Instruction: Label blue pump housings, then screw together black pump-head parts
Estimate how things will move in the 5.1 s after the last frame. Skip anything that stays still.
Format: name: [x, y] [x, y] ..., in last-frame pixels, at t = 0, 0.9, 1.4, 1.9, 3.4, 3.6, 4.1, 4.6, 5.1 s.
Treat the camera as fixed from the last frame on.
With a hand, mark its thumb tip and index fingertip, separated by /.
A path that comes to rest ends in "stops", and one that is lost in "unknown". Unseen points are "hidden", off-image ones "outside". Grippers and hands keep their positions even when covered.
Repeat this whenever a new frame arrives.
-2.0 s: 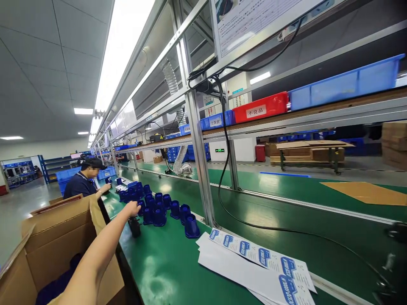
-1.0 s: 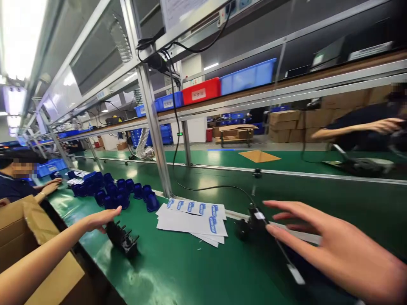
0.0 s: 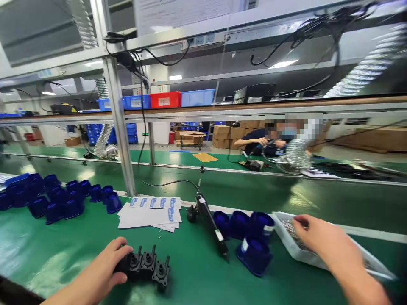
row of black pump-head parts: [136, 264] [142, 259] [142, 251] stops
black pump-head part: [162, 275] [170, 275] stops
handful of small silver screws: hidden [305, 235] [235, 233] [194, 246] [196, 249] stops
left hand: [115, 278]/[132, 253] [166, 299]/[169, 266] [163, 236]/[157, 234] [167, 230]/[166, 230] [160, 271]/[169, 252] [157, 273]/[174, 253] [155, 276]/[175, 249] [180, 251]/[181, 247] [169, 237]/[172, 244]
right hand: [280, 217]/[279, 221] [300, 228]/[297, 231] [233, 233]/[228, 229] [190, 248]/[186, 247] [184, 262]/[172, 252] [193, 250]/[183, 243] [190, 249]/[189, 251] [198, 246]/[195, 254] [186, 278]/[178, 270]

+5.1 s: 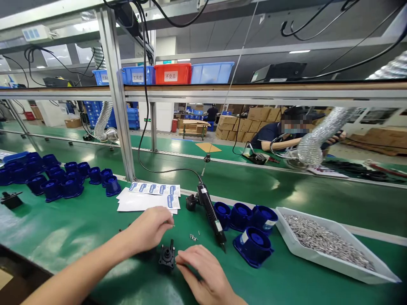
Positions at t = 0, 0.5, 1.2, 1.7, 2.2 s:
left hand: [168, 223]/[171, 230] [152, 259]/[164, 267] [154, 257]/[169, 256] [154, 258]/[170, 255] [162, 267]/[170, 264]
right hand: [183, 263]/[176, 256] [177, 267]/[170, 260] [173, 266]/[177, 278] [174, 266]/[180, 279] [176, 269]/[179, 277]

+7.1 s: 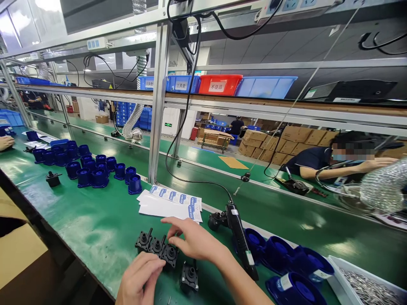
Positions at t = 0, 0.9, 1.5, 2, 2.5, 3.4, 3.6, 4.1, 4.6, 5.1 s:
left hand: [155, 266]/[166, 265] [154, 254]/[164, 252] unknown
right hand: [172, 241]/[159, 222] [172, 246]/[160, 220] [181, 239]/[175, 230] [218, 265]/[209, 260] [208, 251]/[199, 250] [177, 265]/[179, 272] [175, 264]/[182, 268] [193, 249]/[194, 250] [210, 252]/[199, 250] [216, 253]/[203, 252]

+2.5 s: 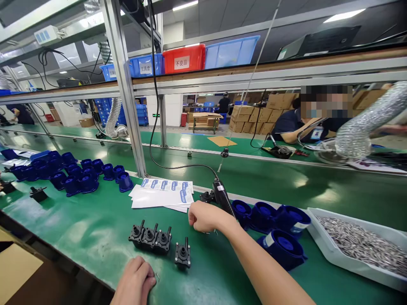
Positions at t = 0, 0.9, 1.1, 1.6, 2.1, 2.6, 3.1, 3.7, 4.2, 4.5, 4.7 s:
left hand: [149, 272]/[150, 282] [170, 281]/[174, 279] [168, 282]/[174, 287] [161, 281]/[167, 286] [134, 232]/[139, 236] [142, 222]/[150, 222] [141, 226]/[154, 226] [135, 246]/[158, 213] [135, 246]/[155, 207] [162, 266]/[177, 248] [203, 288]/[207, 288]
right hand: [200, 230]/[192, 231] [169, 249]/[172, 255] [167, 249]/[174, 251] [184, 232]/[186, 232] [202, 230]/[192, 230] [208, 230]/[197, 231] [191, 221]/[184, 227] [158, 229]/[154, 220] [156, 236]/[154, 216] [199, 220]/[194, 219] [217, 239]/[209, 234]

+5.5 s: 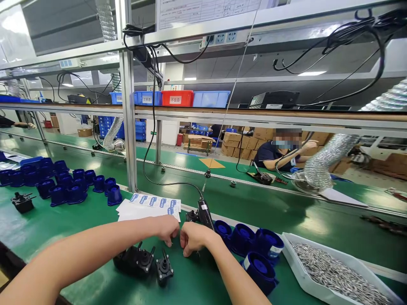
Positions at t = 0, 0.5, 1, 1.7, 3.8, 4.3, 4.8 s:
left hand: [175, 245]/[172, 239] [174, 248]/[174, 242] [188, 236]/[184, 234] [114, 254]/[124, 251] unknown
right hand: [188, 258]/[183, 251] [193, 243]/[183, 246] [180, 235]/[176, 240] [132, 259]/[135, 262] unknown

